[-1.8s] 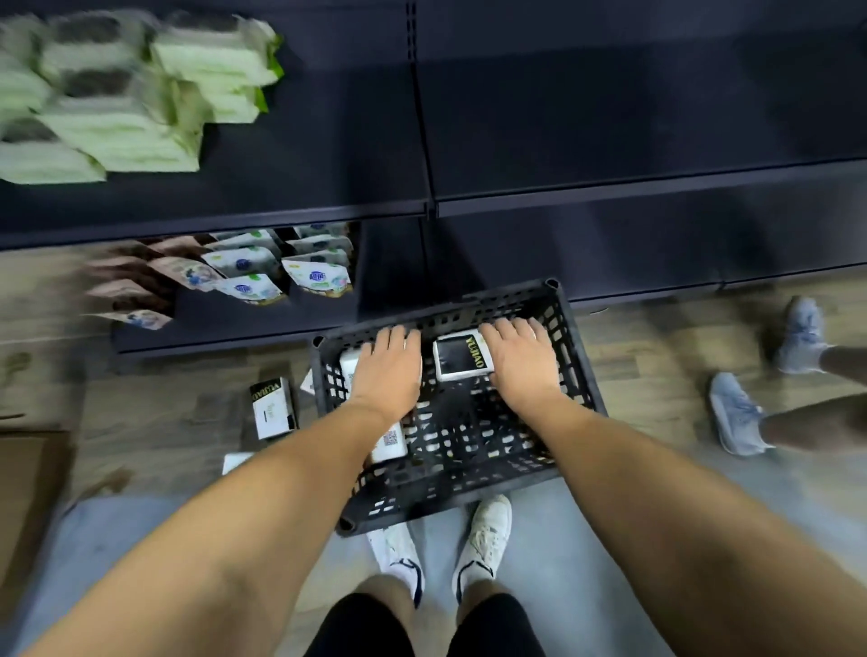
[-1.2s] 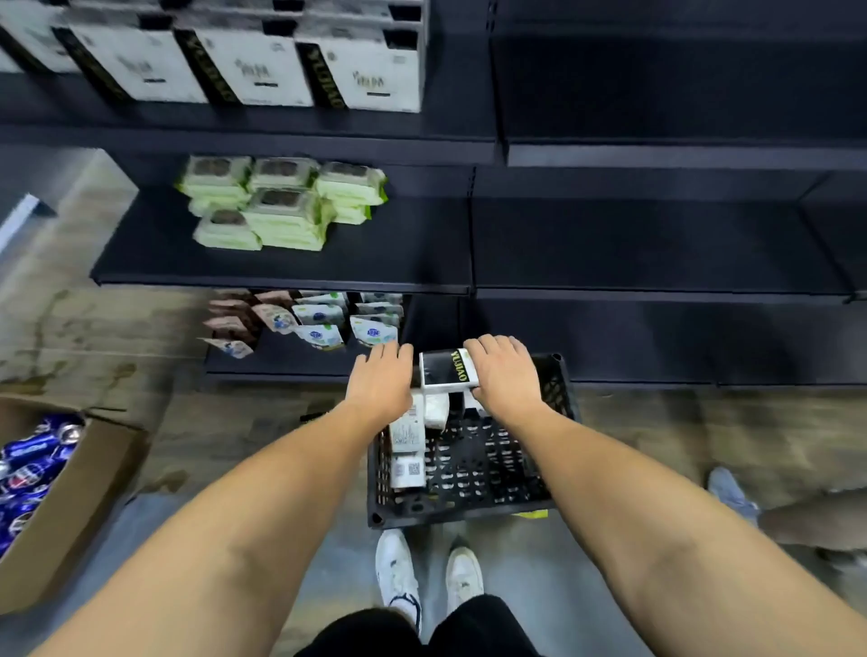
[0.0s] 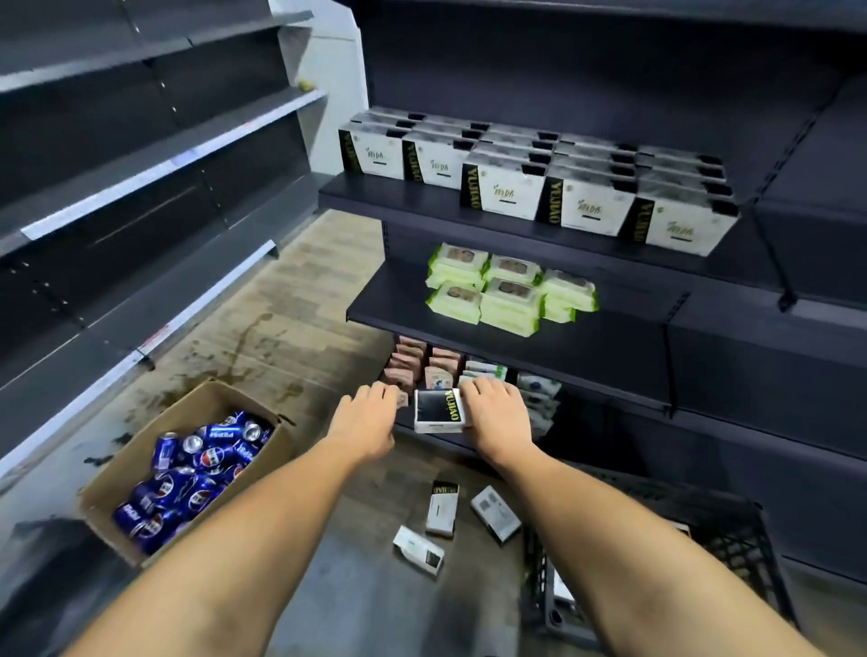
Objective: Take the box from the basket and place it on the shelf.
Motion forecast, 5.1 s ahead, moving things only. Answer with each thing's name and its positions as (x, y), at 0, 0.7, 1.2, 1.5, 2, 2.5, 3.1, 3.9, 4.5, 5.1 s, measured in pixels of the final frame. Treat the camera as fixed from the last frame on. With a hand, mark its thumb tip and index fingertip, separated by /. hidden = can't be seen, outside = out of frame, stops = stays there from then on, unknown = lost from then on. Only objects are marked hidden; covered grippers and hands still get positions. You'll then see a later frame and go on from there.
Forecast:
white and black tissue box: (442, 410) (421, 305) (402, 264) (385, 225) (387, 187) (406, 184) (411, 177) (395, 178) (414, 173) (417, 171)
left hand: (386, 428)/(392, 393) (370, 321)/(379, 288) (354, 279)/(371, 248) (337, 242)/(352, 207) (367, 205)/(378, 157) (363, 200)/(378, 165) (366, 201)/(390, 153) (376, 185)/(376, 144) (376, 203)/(377, 155) (360, 188)/(358, 157)
right hand: (469, 429)/(465, 397) (446, 326)/(442, 297) (420, 287)/(422, 259) (401, 250)/(403, 215) (401, 206)/(399, 175) (394, 210)/(427, 168) (387, 181)/(410, 146) (403, 187)/(409, 142) (423, 191)/(412, 152) (424, 175)/(421, 138)

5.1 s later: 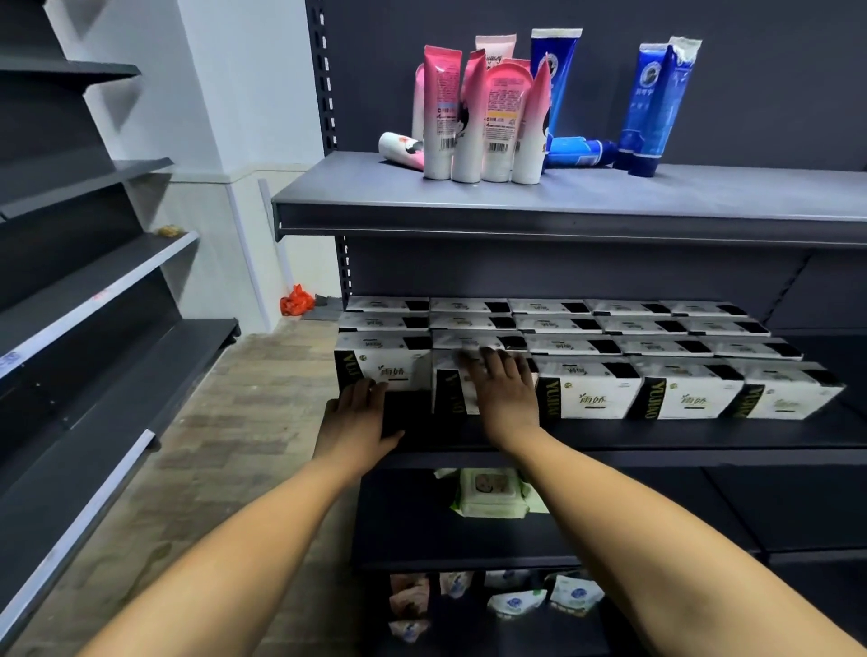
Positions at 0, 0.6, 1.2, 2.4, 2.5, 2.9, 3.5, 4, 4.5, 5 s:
white and black tissue box: (467, 385) (487, 388) stops
left hand: (400, 431)/(381, 383) (472, 464)/(463, 414) (753, 645)/(735, 568) outside outside outside outside outside outside outside
right hand: (483, 392)/(467, 347) (515, 457)/(528, 405) outside/(790, 615) outside outside outside outside outside outside outside

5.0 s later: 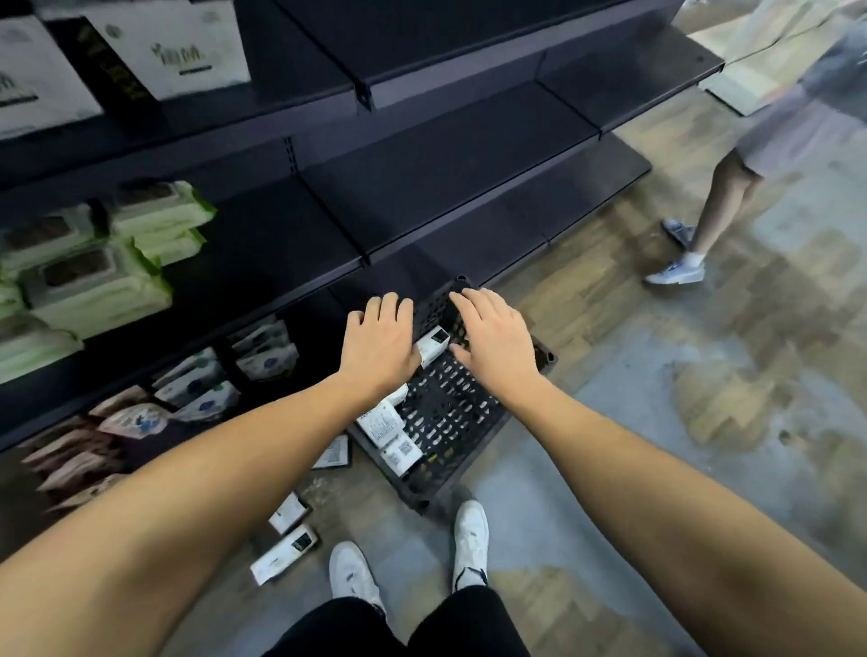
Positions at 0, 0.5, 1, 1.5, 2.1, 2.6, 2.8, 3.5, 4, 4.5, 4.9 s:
white and black tissue box: (381, 423) (381, 423) (381, 423) (373, 424) (374, 390) (364, 350) (358, 346) (199, 425) outside outside outside
left hand: (412, 348)/(400, 314) (357, 392)/(341, 361) (352, 409)/(341, 384) (345, 409)/(335, 387) (320, 411)/(314, 380) (307, 397)/(305, 351) (295, 406)/(291, 357) (158, 533)/(109, 475) outside outside outside
right hand: (456, 357)/(460, 299) (405, 401)/(393, 356) (376, 418)/(365, 381) (374, 426)/(362, 390) (385, 405)/(379, 375) (379, 378)/(370, 333) (376, 377)/(367, 327) (251, 452)/(205, 398) outside outside outside

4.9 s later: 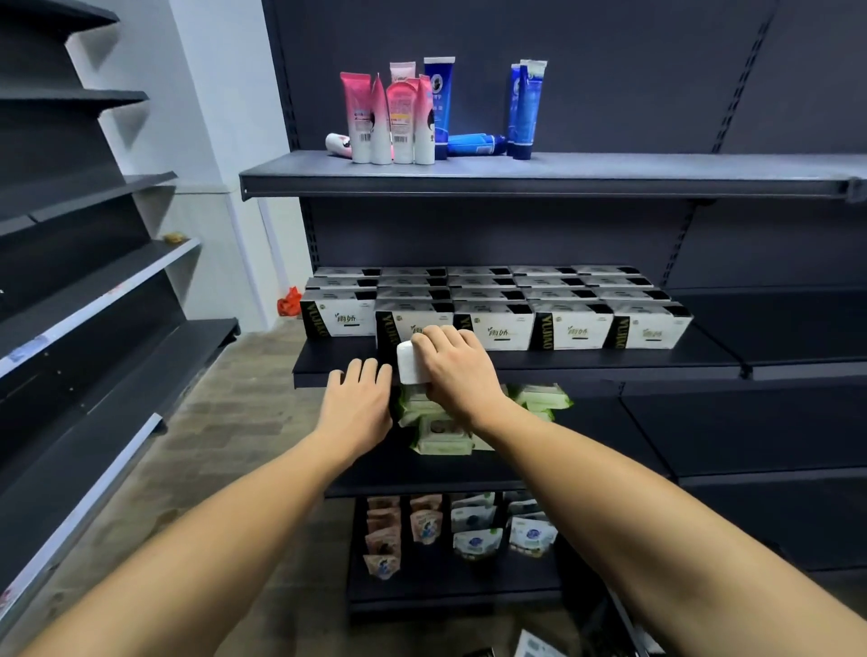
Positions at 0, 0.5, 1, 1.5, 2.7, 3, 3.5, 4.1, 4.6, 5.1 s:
white and black tissue box: (413, 362) (345, 353) (309, 344) (318, 340) (321, 343) (314, 342) (314, 344) (325, 334) (328, 329) (342, 328)
left hand: (378, 422)/(375, 390) (321, 387)/(308, 351) (288, 378)/(282, 339) (296, 375)/(292, 332) (313, 366)/(310, 317) (307, 362)/(302, 316) (285, 371)/(271, 321) (288, 365)/(280, 324) (287, 362)/(281, 325) (297, 382)/(296, 357)
right hand: (437, 379)/(424, 349) (364, 371)/(350, 336) (312, 370)/(317, 321) (329, 342)/(330, 328) (325, 363)/(323, 312) (325, 357)/(318, 314) (327, 355)/(317, 312) (337, 350)/(320, 315) (335, 338)/(317, 301) (327, 358)/(329, 319)

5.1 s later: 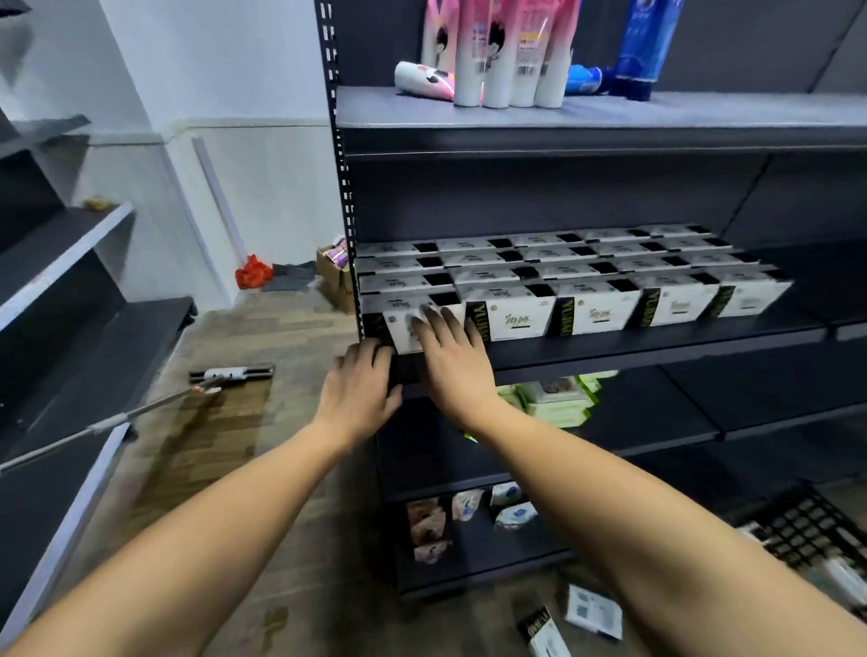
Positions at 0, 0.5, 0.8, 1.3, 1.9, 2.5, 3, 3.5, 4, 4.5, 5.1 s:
white tissue box with QR code: hidden hidden hidden hidden (732, 636) (732, 636) (732, 636) (732, 636) (732, 636) (705, 640) (711, 644)
left hand: (392, 402)/(381, 370) (556, 458)/(550, 408) (758, 568)/(747, 503) outside outside outside outside/(825, 608) (747, 649)/(719, 604) (695, 651)/(675, 616) (668, 648)/(644, 622) outside/(646, 625)
right hand: (424, 367)/(419, 318) (595, 455)/(613, 396) (825, 594)/(860, 525) outside outside outside outside (825, 630)/(799, 573) (733, 637)/(716, 594) (700, 646)/(677, 593) (698, 642)/(680, 598)

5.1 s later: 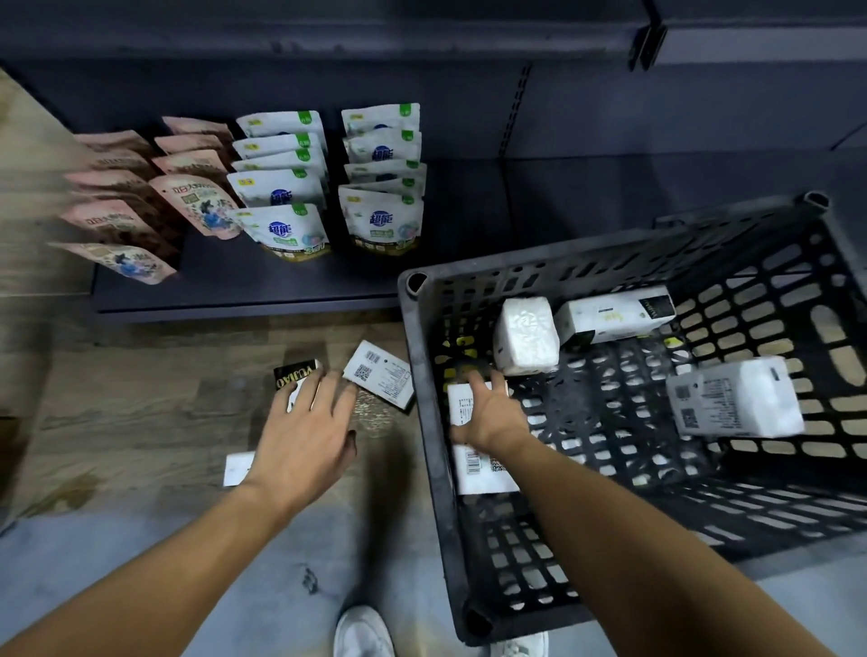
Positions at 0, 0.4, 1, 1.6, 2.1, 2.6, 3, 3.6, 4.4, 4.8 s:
white tissue box with QR code: (478, 438) (502, 448) (641, 386) hidden hidden hidden hidden hidden hidden hidden
left hand: (338, 446)/(336, 399) (327, 452)/(327, 402) (283, 449)/(285, 319) unknown
right hand: (451, 433)/(465, 375) (481, 429)/(488, 380) (613, 347)/(613, 244) unknown

